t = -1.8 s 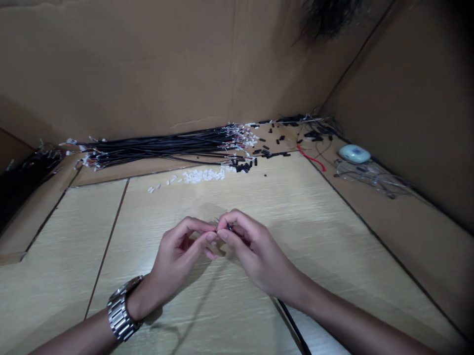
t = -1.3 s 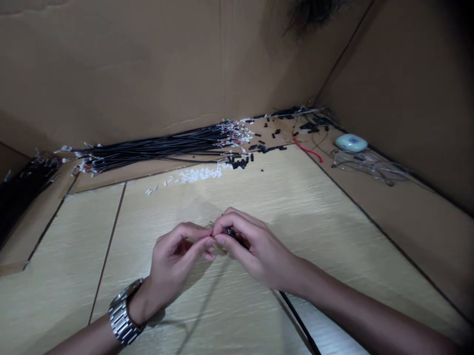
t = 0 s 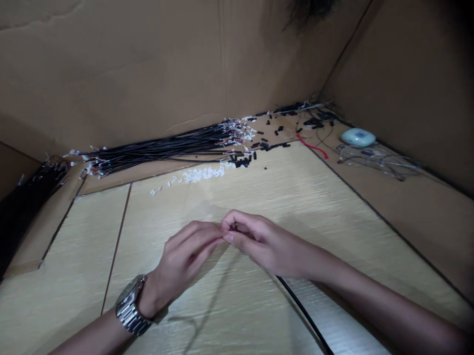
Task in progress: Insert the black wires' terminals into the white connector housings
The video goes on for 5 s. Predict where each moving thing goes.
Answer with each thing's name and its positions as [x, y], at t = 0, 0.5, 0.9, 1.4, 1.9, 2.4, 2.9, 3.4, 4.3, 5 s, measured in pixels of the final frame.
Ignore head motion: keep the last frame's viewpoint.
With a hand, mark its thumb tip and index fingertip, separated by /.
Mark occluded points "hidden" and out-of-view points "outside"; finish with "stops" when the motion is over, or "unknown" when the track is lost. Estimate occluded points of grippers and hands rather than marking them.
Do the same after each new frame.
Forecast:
black cable with colored wire ends: [281, 281] [279, 282] [278, 281] [281, 284] [278, 285] [277, 283] [277, 283] [276, 282] [280, 293] [282, 284]
left hand: [217, 242]/[227, 235] [208, 239]/[221, 242] [216, 239]/[221, 235] [218, 228]/[219, 226] [219, 227]/[222, 225] [218, 228]/[220, 228] [218, 228]/[221, 227] [217, 228]/[220, 227] [207, 237]/[222, 236] [205, 234]/[219, 234]
right hand: [225, 234]/[226, 241] [220, 236]/[224, 240] [220, 228]/[223, 238] [225, 228]/[227, 233] [226, 231]/[227, 236] [225, 228]/[226, 234] [225, 229]/[226, 235] [226, 230]/[225, 234] [224, 232]/[221, 239] [223, 224]/[224, 237]

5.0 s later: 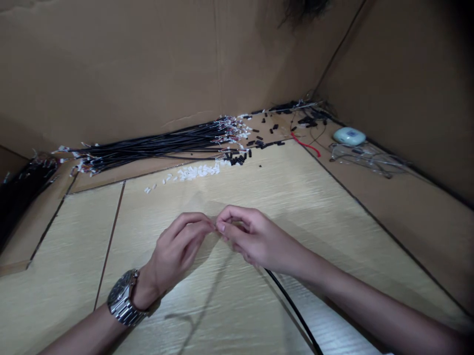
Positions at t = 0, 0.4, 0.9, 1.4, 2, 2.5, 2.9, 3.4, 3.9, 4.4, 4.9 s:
black cable with colored wire ends: [274, 279] [273, 280] [286, 294] [283, 293] [276, 288] [268, 283] [269, 285] [272, 285] [272, 286] [282, 298] [267, 284]
small white connector housing: hidden [209, 225] [208, 228] [209, 227] [210, 227] [210, 227] [211, 227] [211, 226] [211, 227] [215, 235] [210, 228]
left hand: [199, 231]/[213, 231] [205, 225]/[209, 222] [210, 230]/[213, 222] [210, 234]/[213, 226] [211, 230]/[216, 240] [212, 230]/[216, 242] [212, 229]/[218, 239] [214, 230]/[217, 241] [213, 230]/[216, 242] [211, 239]/[220, 239] [210, 234]/[217, 232]
right hand: [217, 221]/[218, 234] [213, 217]/[218, 225] [214, 224]/[215, 234] [217, 223]/[217, 230] [220, 227]/[219, 235] [219, 226]/[220, 236] [219, 226]/[221, 235] [220, 226]/[222, 236] [221, 226]/[221, 237] [224, 233]/[218, 238] [216, 225]/[217, 227]

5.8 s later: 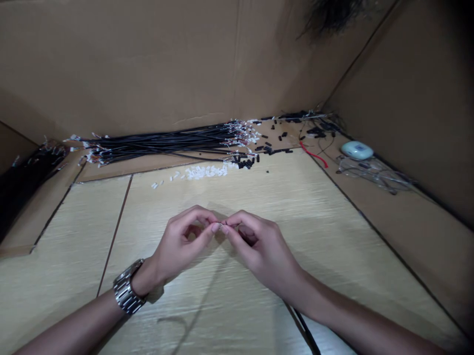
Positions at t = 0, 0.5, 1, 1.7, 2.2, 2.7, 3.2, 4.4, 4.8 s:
black cable with colored wire ends: [297, 312] [294, 308] [292, 305] [291, 303] [283, 290] [283, 289] [288, 301] stops

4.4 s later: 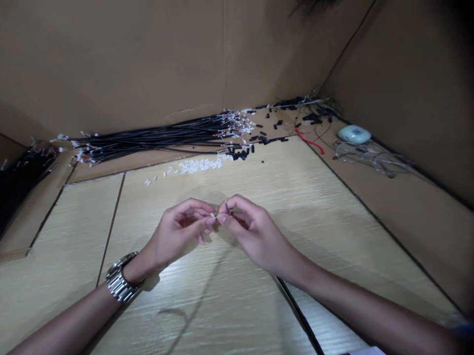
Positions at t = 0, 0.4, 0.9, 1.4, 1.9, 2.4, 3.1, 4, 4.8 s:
black cable with colored wire ends: [282, 283] [285, 285] [285, 287] [291, 297] [295, 305] [295, 305] [294, 302] [292, 301] [287, 294]
left hand: [213, 221]/[215, 213] [216, 224]/[215, 222] [216, 224]/[215, 221] [218, 223]/[215, 222] [217, 223]/[215, 222] [218, 223]/[216, 223] [216, 222]/[216, 221] [215, 222]/[217, 220] [217, 224]/[217, 225]
right hand: [218, 214]/[220, 221] [222, 215]/[223, 222] [222, 217]/[224, 226] [225, 219]/[222, 225] stops

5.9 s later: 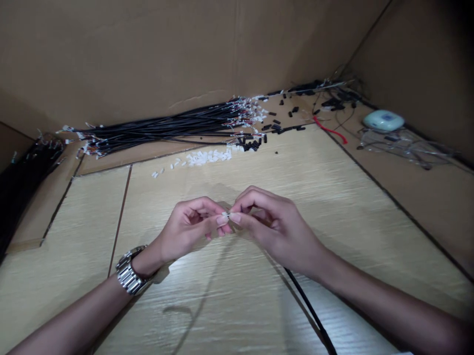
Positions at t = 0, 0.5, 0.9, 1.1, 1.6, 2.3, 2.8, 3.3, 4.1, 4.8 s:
black cable with colored wire ends: [290, 275] [296, 282] [294, 280] [293, 281] [290, 282] [286, 287] [283, 281] [281, 282] [296, 282] [285, 289]
small white connector housing: [224, 214] [224, 215] [224, 211] [225, 214] [223, 216] hidden hidden [217, 234] [221, 227] [224, 221]
left hand: [226, 218]/[225, 220] [228, 220]/[227, 220] [225, 218]/[223, 207] [224, 221]/[222, 214] [223, 217]/[224, 216] [224, 216]/[221, 220] [222, 216]/[220, 220] [224, 220]/[221, 224] [225, 225]/[226, 231] [224, 223]/[224, 234]
right hand: [231, 215]/[234, 222] [237, 220]/[233, 224] [235, 216]/[235, 220] [234, 217]/[233, 222] [231, 216]/[230, 218] [227, 213]/[226, 218] [226, 216]/[223, 219] [223, 215]/[229, 219] [232, 215]/[233, 222] [234, 228]/[238, 236]

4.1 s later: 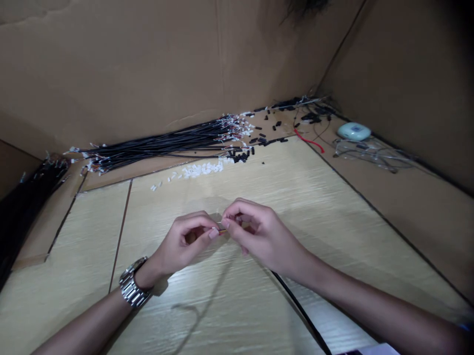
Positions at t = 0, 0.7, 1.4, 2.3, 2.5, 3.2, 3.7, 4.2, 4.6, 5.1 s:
black cable with colored wire ends: [279, 279] [269, 285] [269, 283] [271, 283] [273, 283] [275, 287] stops
small white connector housing: [214, 233] [217, 228] [216, 226] [217, 227] [218, 228] [219, 238] [219, 236] [219, 241] stops
left hand: [217, 231]/[219, 237] [217, 229]/[217, 240] [217, 227]/[217, 240] [217, 230]/[217, 240] [218, 233]/[216, 241] [219, 243]/[216, 249] [217, 240]/[220, 243] [220, 246]/[220, 250] stops
right hand: [223, 222]/[224, 228] [226, 233]/[228, 240] [227, 230]/[227, 236] [226, 230]/[227, 239] [226, 232]/[229, 241] [224, 239]/[232, 247] [229, 236]/[233, 247] [229, 238]/[235, 248] stops

